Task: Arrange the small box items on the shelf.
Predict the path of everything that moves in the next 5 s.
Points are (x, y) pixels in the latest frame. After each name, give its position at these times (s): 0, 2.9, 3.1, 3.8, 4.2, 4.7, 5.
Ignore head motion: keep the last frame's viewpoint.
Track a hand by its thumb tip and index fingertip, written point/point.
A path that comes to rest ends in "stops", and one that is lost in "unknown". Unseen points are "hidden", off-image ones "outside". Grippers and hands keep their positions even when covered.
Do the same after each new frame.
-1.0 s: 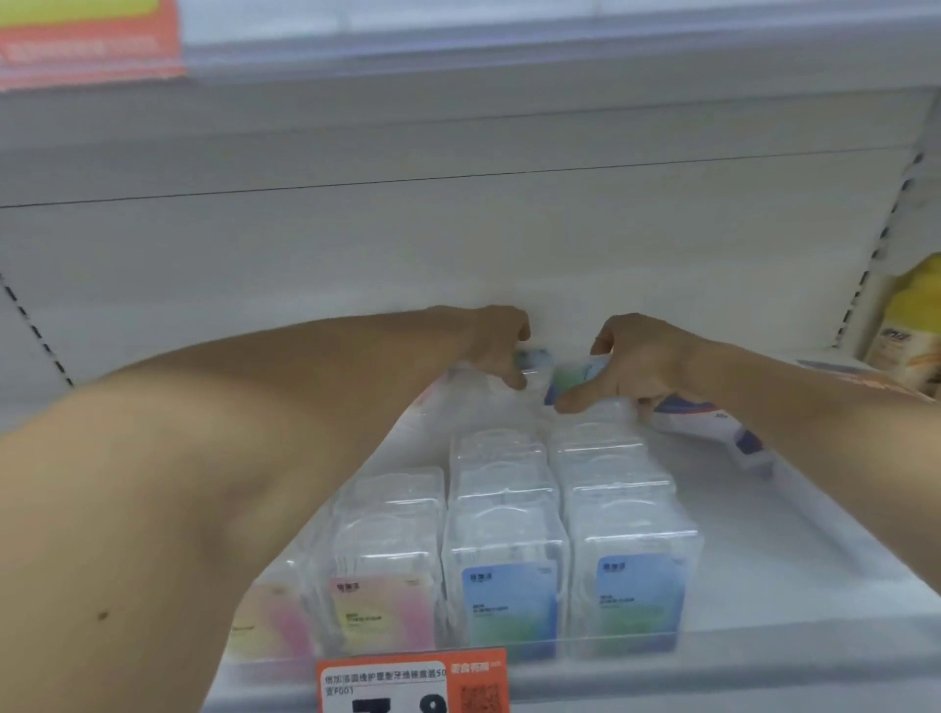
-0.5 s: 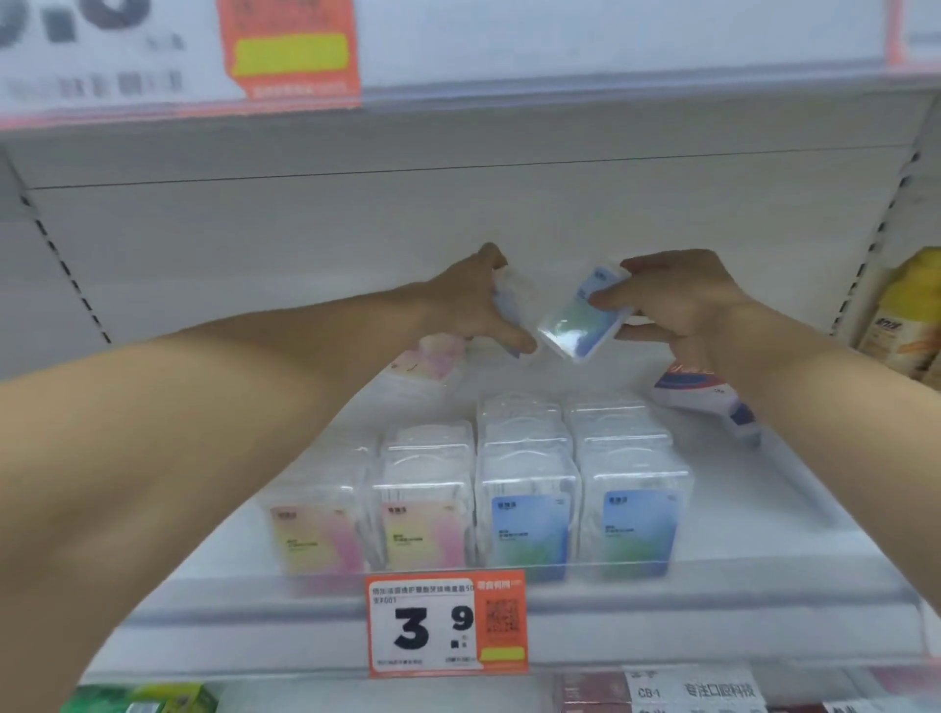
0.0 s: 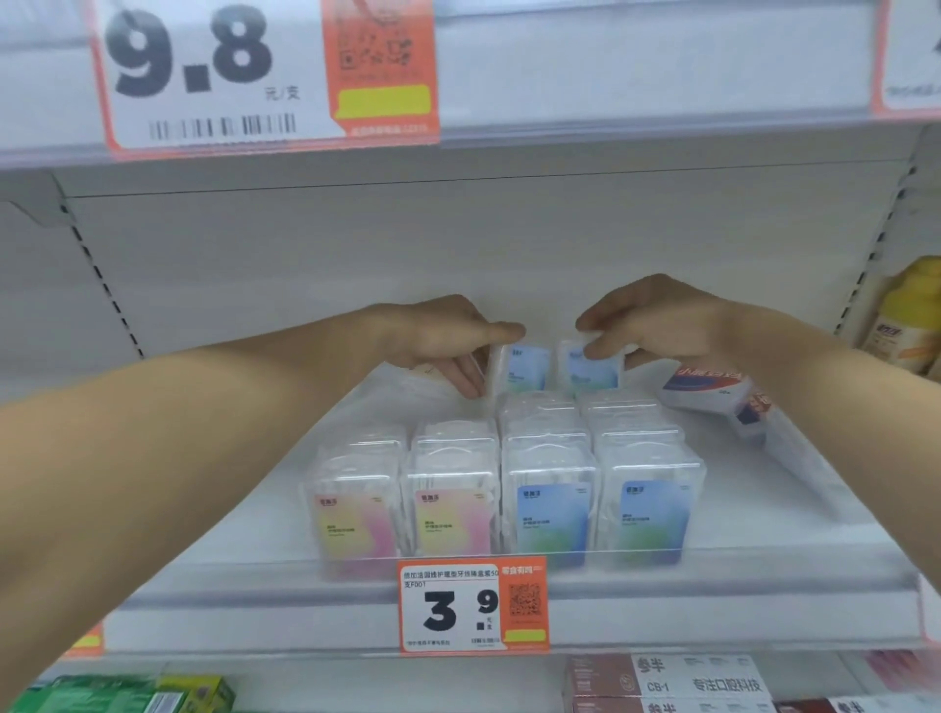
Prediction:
clear floss box with blue-green label: (522, 368) hidden (534, 385) stops
clear floss box with blue-green label: (591, 366) (618, 401) (607, 381) stops
clear floss box with pink-yellow label: hidden hidden hidden (336, 393) (334, 373) (336, 371) (365, 399)
clear floss box with pink-yellow label: hidden hidden hidden (449, 387) (418, 395) (424, 329) (444, 346)
right hand: (586, 352)/(576, 330) (573, 372)/(605, 416) (567, 303)/(590, 307) (422, 387)/(447, 387) (409, 419)/(423, 395) (414, 338)/(402, 300) (430, 332)/(422, 311)

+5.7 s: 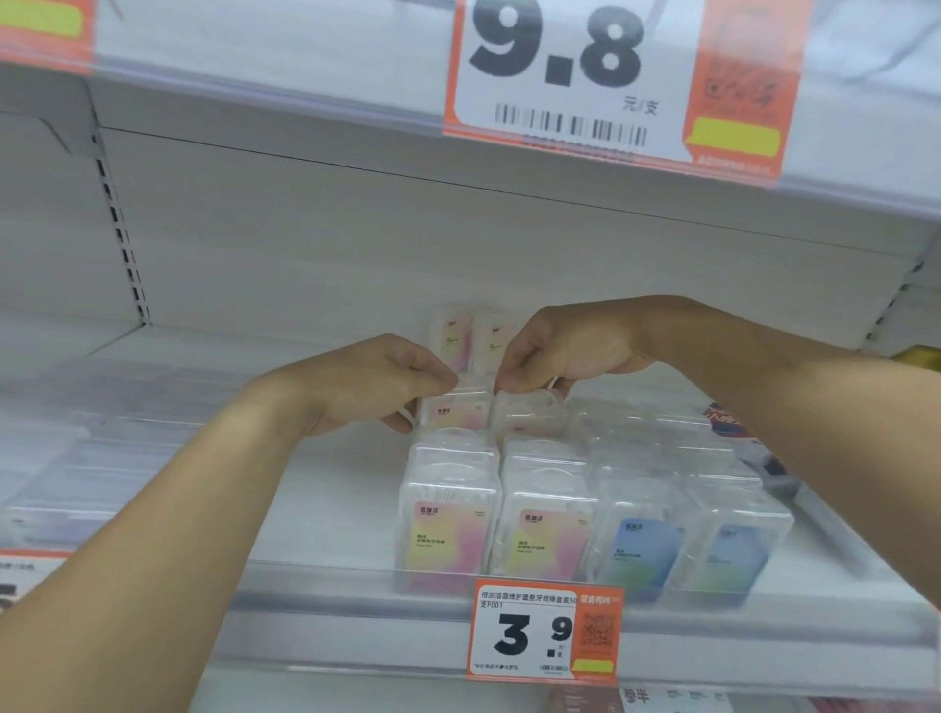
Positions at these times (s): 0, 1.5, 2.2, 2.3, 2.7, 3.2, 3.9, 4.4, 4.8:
clear floss box with pink-yellow label: (453, 338) (453, 338) (453, 338) (453, 338) (452, 342) (448, 350) (460, 403) (457, 408) (454, 411)
clear floss box with pink-yellow label: (496, 340) (496, 340) (493, 338) (491, 344) (510, 341) (516, 366) (539, 405) stops
left hand: (447, 382)/(462, 394) (463, 402)/(467, 414) (471, 375)/(475, 411) (449, 340)/(444, 365) (456, 318)/(454, 284) (452, 339)/(443, 326) (503, 385)/(485, 420) (527, 393)/(502, 416) (543, 387)/(508, 417)
right hand: (505, 386)/(499, 395) (491, 414)/(533, 422) (504, 337)/(498, 302) (505, 351)/(483, 280) (504, 346)/(520, 318) (504, 352)/(518, 336) (497, 379)/(551, 400) (505, 383)/(534, 417) (579, 373)/(590, 417)

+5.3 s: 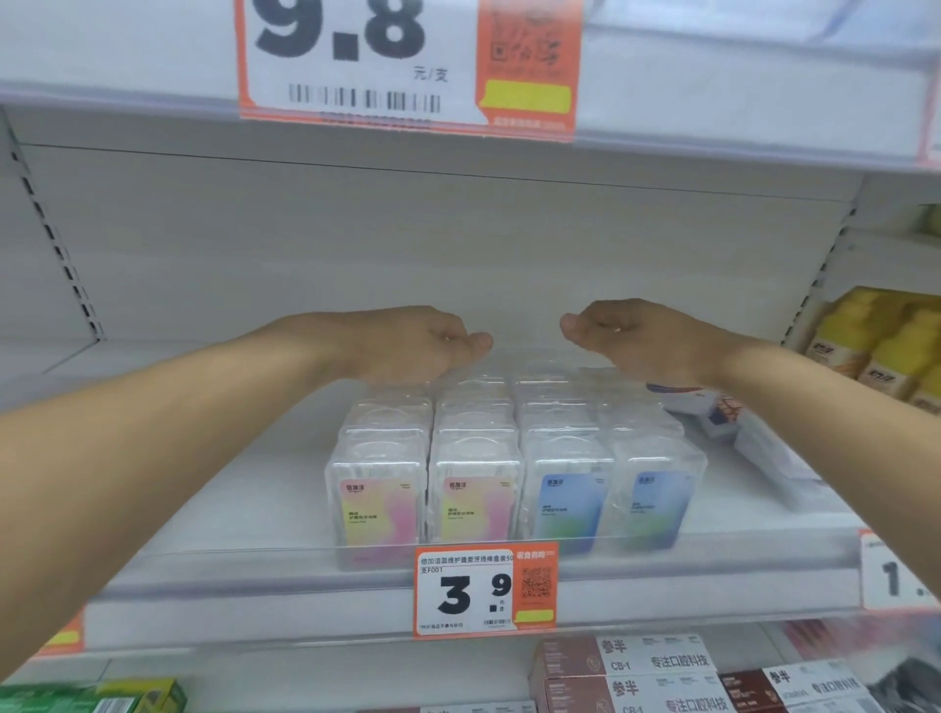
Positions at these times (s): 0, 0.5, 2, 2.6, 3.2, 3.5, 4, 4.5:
flat floss box with red-blue label: hidden (843, 442) (853, 447) (755, 380) (836, 376) (873, 415) (787, 432) (714, 447)
flat floss box with red-blue label: hidden hidden hidden hidden (843, 452) (870, 483) (870, 483) (859, 469)
flat floss box with red-blue label: hidden outside outside (902, 425) outside outside outside outside
left hand: (495, 334)/(462, 375) (444, 376)/(424, 391) (879, 480)/(814, 411) (774, 401)/(713, 357) (789, 356)/(799, 363) (855, 445)/(830, 391) (799, 453)/(772, 381) (891, 489)/(793, 428)
right hand: (560, 311)/(562, 340) (599, 356)/(593, 389) (878, 464)/(900, 407) (830, 463)/(820, 407) (851, 451)/(857, 401) (868, 495)/(869, 426) (896, 467)/(894, 427) (903, 469)/(896, 457)

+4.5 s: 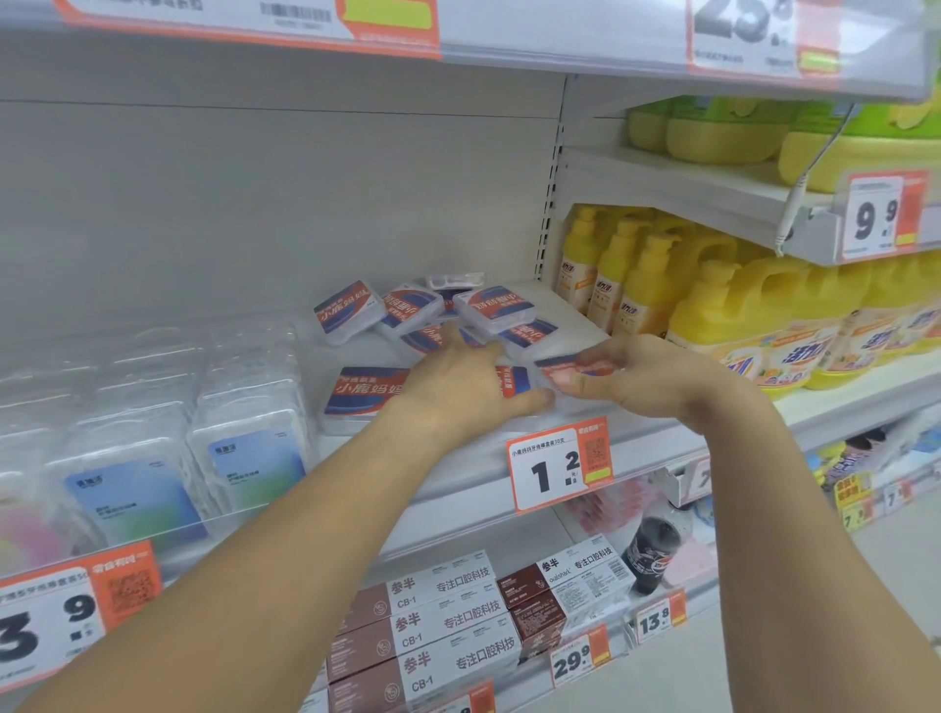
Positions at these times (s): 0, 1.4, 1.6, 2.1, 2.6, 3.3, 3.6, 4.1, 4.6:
flat floss box with red-blue label: (365, 397) (365, 397) (365, 397) (368, 384) (362, 297) (518, 358) (514, 385) (496, 386) (502, 393)
flat floss box with red-blue label: (435, 338) (435, 338) (435, 338) (438, 320) (481, 285) (582, 348) (588, 353) (590, 356) (579, 368)
left hand: (551, 395)/(498, 351) (541, 433)/(528, 392) (504, 362)/(496, 346) (381, 432)/(378, 370) (386, 325)/(350, 278) (543, 400)/(507, 323) (542, 429)/(496, 352) (515, 402)/(457, 351) (503, 397)/(466, 356)
right hand: (549, 376)/(575, 362) (562, 392)/(586, 344) (528, 331)/(544, 316) (411, 336)/(464, 312) (488, 302)/(511, 261) (594, 341)/(599, 332) (577, 365)/(590, 334) (578, 370)/(605, 339) (572, 374)/(596, 356)

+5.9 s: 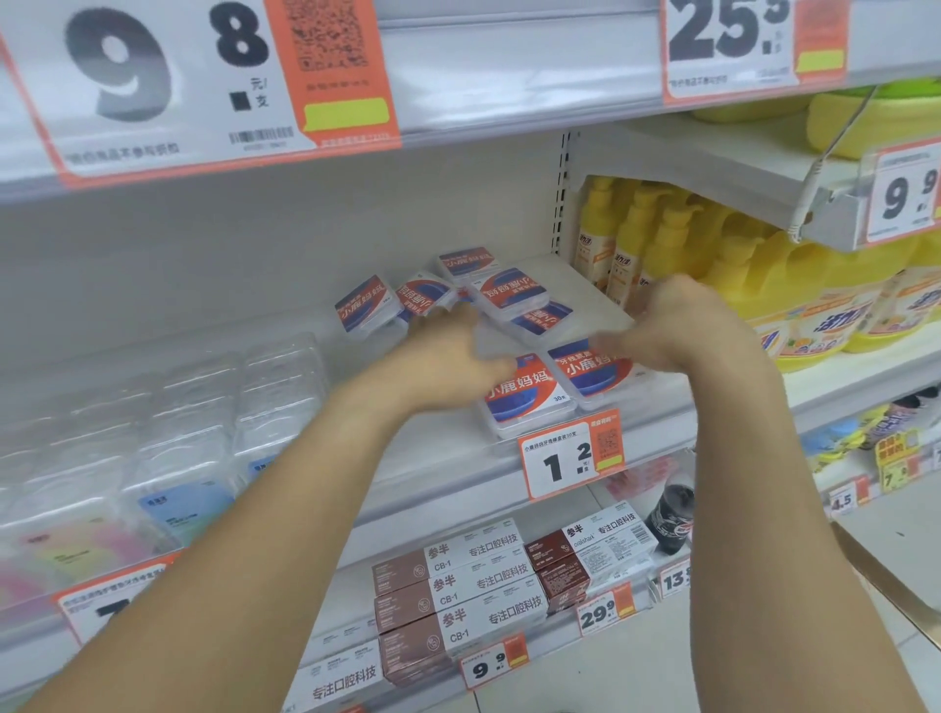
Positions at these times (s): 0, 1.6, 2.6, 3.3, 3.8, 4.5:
flat floss box with red-blue label: (595, 366) (575, 351) stops
flat floss box with red-blue label: (509, 291) (542, 296) (545, 289) (526, 307) (525, 320) (554, 327)
flat floss box with red-blue label: (541, 319) (453, 352) (442, 367) (442, 372) (477, 355) (496, 349)
flat floss box with red-blue label: (425, 297) hidden (456, 280) (407, 276) stops
left hand: (516, 359)/(489, 320) (467, 315)/(474, 296) (453, 268)/(447, 251) (483, 360)/(463, 339) (489, 354)/(472, 344) (499, 365)/(484, 358)
right hand: (592, 337)/(625, 325) (521, 312)/(538, 267) (540, 265)/(542, 249) (514, 295)/(485, 272) (535, 339)/(526, 308) (576, 344)/(578, 333)

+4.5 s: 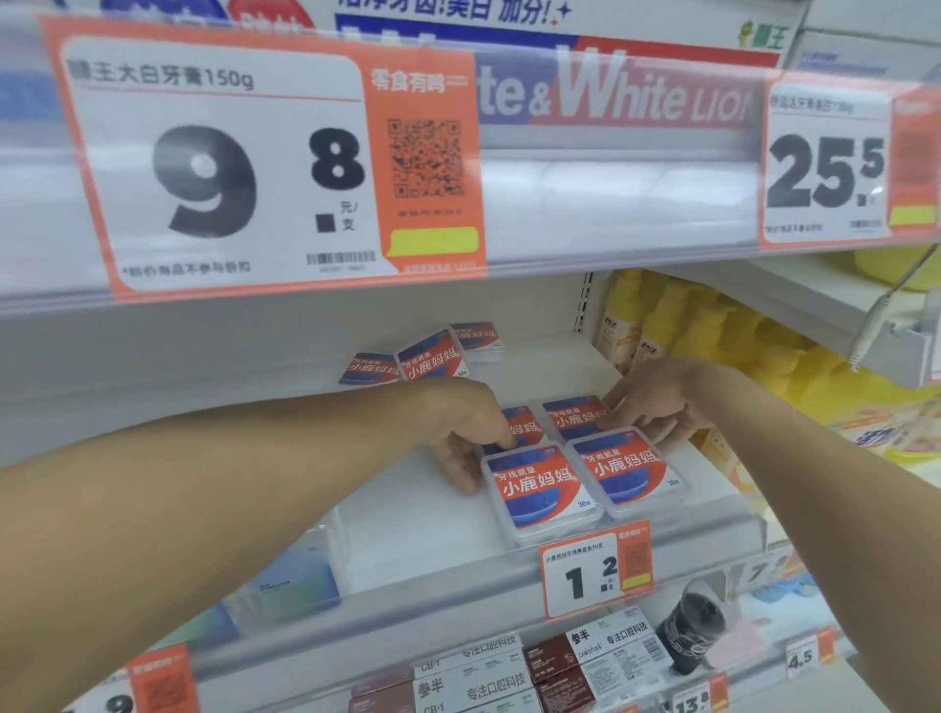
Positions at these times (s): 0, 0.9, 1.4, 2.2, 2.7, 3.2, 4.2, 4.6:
flat floss box with red-blue label: (432, 357) (432, 357) (447, 362) (460, 344) (507, 420) stops
flat floss box with red-blue label: (475, 338) (475, 338) (476, 335) (588, 382) (582, 406) (570, 408) (579, 407) hidden
flat floss box with red-blue label: (370, 370) (370, 370) (370, 370) (370, 370) (370, 370) (370, 370) (385, 370) (389, 370)
left hand: (519, 453)/(502, 440) (516, 435)/(491, 410) (455, 411)/(438, 314) (467, 337)/(447, 317) (522, 416)/(513, 391) (512, 427)/(502, 401) (478, 352)/(457, 358) (392, 415)/(390, 338)
right hand: (601, 436)/(602, 422) (586, 419)/(603, 407) (473, 349)/(499, 323) (582, 391)/(611, 384) (587, 422)/(602, 407) (572, 425)/(593, 413) (560, 369)/(590, 356) (431, 374)/(454, 331)

